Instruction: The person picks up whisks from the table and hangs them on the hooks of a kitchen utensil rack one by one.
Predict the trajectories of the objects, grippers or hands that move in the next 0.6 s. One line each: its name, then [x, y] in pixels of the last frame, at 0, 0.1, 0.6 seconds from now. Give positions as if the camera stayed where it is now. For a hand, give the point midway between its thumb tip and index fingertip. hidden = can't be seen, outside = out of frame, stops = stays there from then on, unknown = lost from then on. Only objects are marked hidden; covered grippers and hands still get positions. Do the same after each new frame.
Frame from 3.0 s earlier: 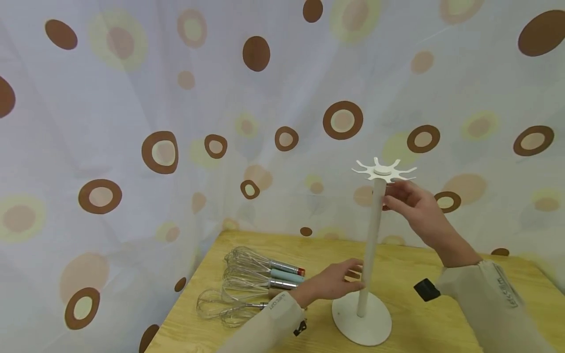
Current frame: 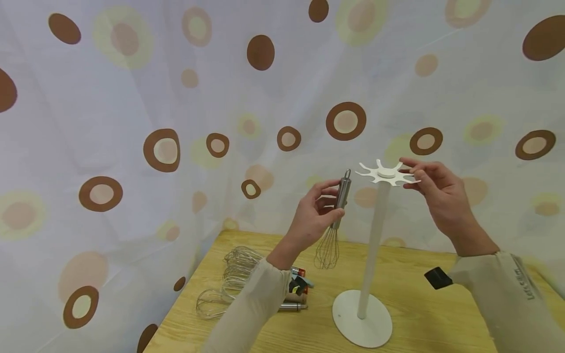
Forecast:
small steel whisk: [336, 221] [339, 220] [348, 222]
left hand: [347, 196] [349, 194] [361, 201]

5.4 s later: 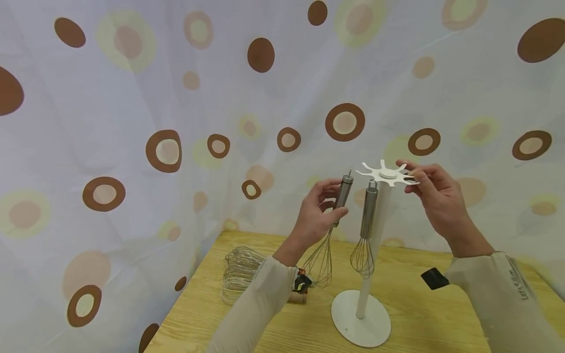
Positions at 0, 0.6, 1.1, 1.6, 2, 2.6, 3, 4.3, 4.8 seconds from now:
large steel whisk: [334, 227] [341, 227] [347, 232] [350, 237] stops
wooden-handled whisk: [291, 298] [291, 298] [291, 298] [291, 298] [291, 298] [291, 298] [265, 293] [275, 294] [281, 289]
left hand: [348, 195] [357, 196] [362, 200] [353, 210] [327, 249] [303, 285] [299, 291] [306, 291] [309, 282]

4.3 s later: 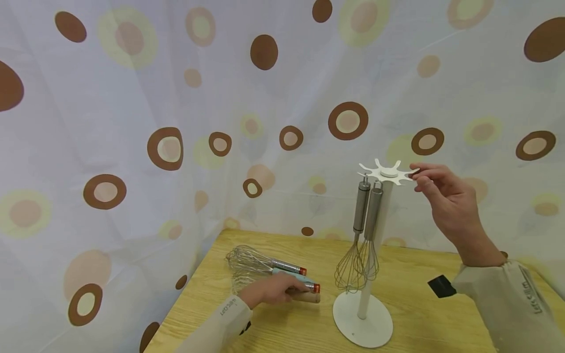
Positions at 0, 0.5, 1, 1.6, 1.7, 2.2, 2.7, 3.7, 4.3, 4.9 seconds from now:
wooden-handled whisk: [280, 294] [286, 288] [293, 266] [317, 227] [319, 225] [331, 213] [342, 211] [355, 221] stops
left hand: [308, 291] [311, 282] [317, 252] [330, 208] [333, 203] [344, 189] [359, 189] [355, 210] [318, 251] [308, 278]

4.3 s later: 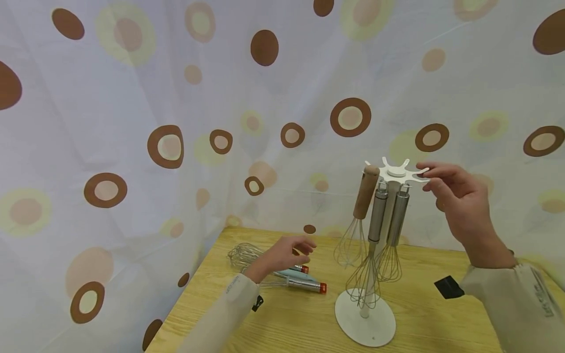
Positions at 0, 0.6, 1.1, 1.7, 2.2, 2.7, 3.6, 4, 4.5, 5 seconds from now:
thick steel whisk with red cap: [285, 281] [286, 282] [284, 287] [286, 285] [288, 261] [303, 229] [337, 210] [340, 214] [350, 219] [352, 226]
left hand: [320, 250] [310, 277] [309, 285] [312, 284] [314, 249] [321, 208] [349, 191] [354, 194] [359, 200] [333, 219]

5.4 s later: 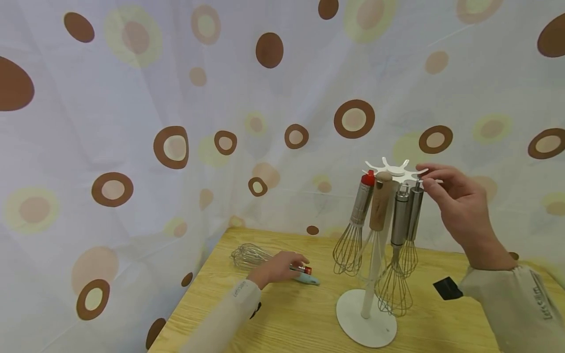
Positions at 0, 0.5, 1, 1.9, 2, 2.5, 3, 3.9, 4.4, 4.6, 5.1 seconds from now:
light blue-handled whisk: [280, 273] [279, 272] [279, 277] [283, 271] [286, 264] [301, 235] [319, 223] [337, 218] [349, 225] stops
left hand: [311, 264] [307, 272] [304, 278] [316, 264] [316, 255] [319, 216] [334, 196] [354, 186] [362, 192] [361, 193] [353, 201]
right hand: [423, 183] [425, 181] [421, 181] [423, 180] [422, 179] [420, 177] [420, 176] stops

